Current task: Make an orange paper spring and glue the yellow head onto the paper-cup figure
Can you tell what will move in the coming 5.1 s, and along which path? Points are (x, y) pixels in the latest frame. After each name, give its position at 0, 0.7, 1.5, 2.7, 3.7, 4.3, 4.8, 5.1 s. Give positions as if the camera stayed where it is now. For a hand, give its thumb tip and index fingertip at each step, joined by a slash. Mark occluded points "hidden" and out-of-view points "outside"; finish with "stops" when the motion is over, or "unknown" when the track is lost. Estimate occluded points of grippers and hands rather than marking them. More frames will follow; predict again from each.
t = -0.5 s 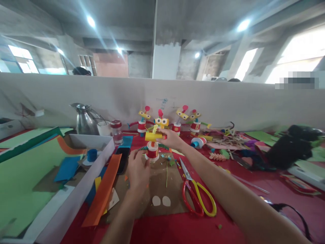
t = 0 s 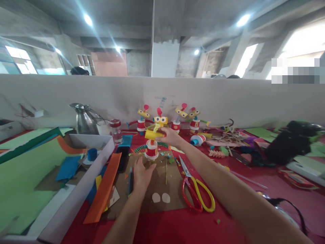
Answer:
left hand: (153, 164)/(145, 156) (156, 153)/(151, 150) (156, 153)/(151, 151) (150, 164)/(145, 159) (150, 150)/(149, 145) stops
right hand: (156, 139)/(155, 133) (153, 141)/(153, 138) (153, 140)/(150, 134) (161, 143)/(160, 130) (154, 141)/(151, 135) (152, 141)/(149, 135) stops

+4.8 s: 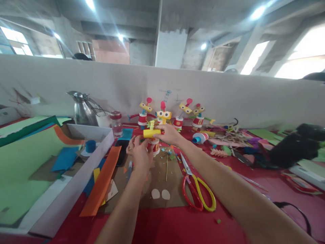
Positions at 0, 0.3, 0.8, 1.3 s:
right hand: (153, 136)/(151, 129) (154, 135)/(151, 128) (158, 134)/(157, 126) (160, 137)/(160, 125)

